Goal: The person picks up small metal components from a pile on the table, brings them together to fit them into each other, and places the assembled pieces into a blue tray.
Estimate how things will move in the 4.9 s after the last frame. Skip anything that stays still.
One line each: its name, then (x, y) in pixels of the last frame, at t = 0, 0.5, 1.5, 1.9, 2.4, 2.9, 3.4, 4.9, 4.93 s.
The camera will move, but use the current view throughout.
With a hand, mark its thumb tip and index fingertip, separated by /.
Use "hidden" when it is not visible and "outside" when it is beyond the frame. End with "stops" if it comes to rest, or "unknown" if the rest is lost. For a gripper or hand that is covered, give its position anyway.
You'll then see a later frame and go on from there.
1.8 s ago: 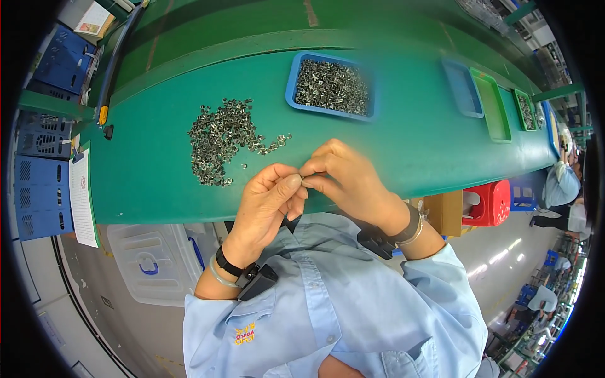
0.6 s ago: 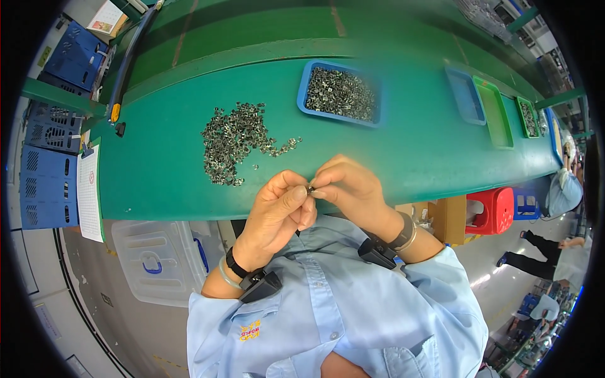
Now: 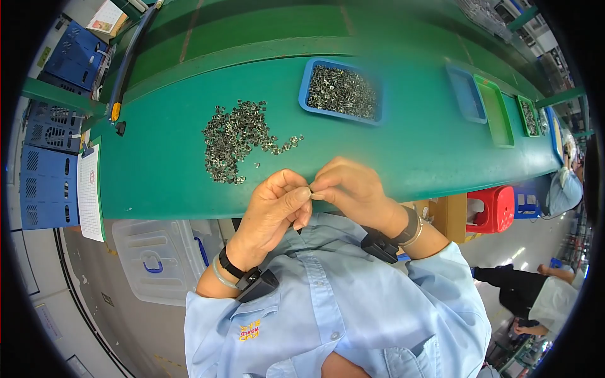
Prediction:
small metal clip: (301, 137) (301, 137) (301, 139) (309, 171) (315, 182) (313, 180) (310, 183) (313, 196) (313, 196)
left hand: (303, 186)/(304, 190) (301, 187)/(306, 187) (284, 177)/(291, 178) (299, 170)/(311, 169) (304, 179)/(313, 179) (306, 178)/(312, 179) (303, 180)/(309, 183) (300, 191)/(306, 193) (301, 191)/(306, 193)
right hand: (314, 195)/(317, 189) (314, 192)/(318, 187) (309, 144)/(310, 135) (315, 175)/(316, 165) (320, 188)/(320, 176) (319, 185)/(320, 176) (319, 189)/(318, 182) (317, 200)/(319, 193) (317, 201)/(319, 194)

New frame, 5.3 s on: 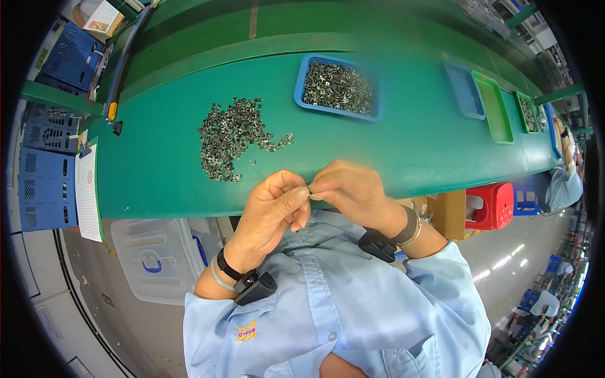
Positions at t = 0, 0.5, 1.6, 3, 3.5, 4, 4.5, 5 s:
small metal clip: hidden hidden hidden (300, 168) (300, 173) (302, 178) (307, 176) (314, 178)
left hand: (301, 187)/(303, 190) (272, 176)/(280, 177) (276, 176)/(284, 174) (293, 170)/(305, 167) (292, 175)/(302, 173) (292, 173)/(299, 172) (295, 173)/(304, 175) (304, 174)/(311, 177)
right hand: (313, 197)/(316, 191) (346, 107)/(347, 98) (316, 130)/(314, 121) (306, 175)/(307, 163) (307, 180)/(306, 167) (308, 183)/(308, 171) (314, 179)/(315, 171) (317, 184)/(319, 177)

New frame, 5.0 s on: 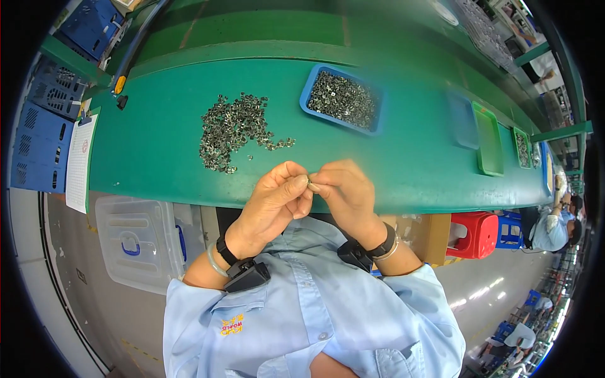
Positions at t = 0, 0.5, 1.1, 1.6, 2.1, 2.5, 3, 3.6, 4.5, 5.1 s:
small metal clip: (309, 180) (310, 181) (311, 180) (308, 187) (317, 165) hidden hidden hidden hidden hidden
small metal clip: hidden hidden (292, 141) (292, 141) (292, 141) (292, 141) (303, 148) (308, 167) (300, 177) (298, 181)
left hand: (299, 174)/(305, 178) (299, 175)/(303, 181) (297, 174)/(305, 180) (296, 182)/(302, 185) (296, 174)/(300, 181) (273, 174)/(278, 178) (286, 163)/(295, 169) (297, 166)/(310, 173) (289, 169)/(298, 174) (289, 175)/(296, 178)
right hand: (310, 186)/(313, 179) (313, 182)/(315, 176) (314, 185)/(317, 178) (311, 190)/(312, 184) (325, 165)/(326, 162) (325, 132)/(325, 119) (309, 155)/(312, 145) (311, 179)/(311, 162) (305, 179)/(307, 170) (303, 188)/(306, 178)

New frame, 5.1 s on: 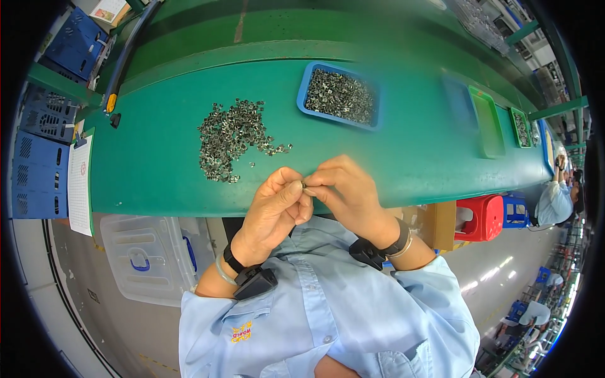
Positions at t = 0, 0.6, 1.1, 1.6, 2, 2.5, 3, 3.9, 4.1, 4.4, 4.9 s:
small metal clip: (289, 146) (289, 146) (289, 146) (289, 146) (289, 146) (296, 161) (305, 176) stops
left hand: (294, 180)/(302, 182) (291, 180)/(300, 187) (297, 183)/(298, 189) (273, 175)/(285, 181) (295, 183)/(308, 168) (285, 171)/(300, 164) (296, 176)/(309, 173) stops
right hand: (309, 191)/(312, 181) (311, 191)/(313, 182) (309, 194)/(311, 187) (349, 133)/(352, 127) (311, 141)/(305, 132) (302, 167)/(304, 157) (310, 182)/(313, 171) stops

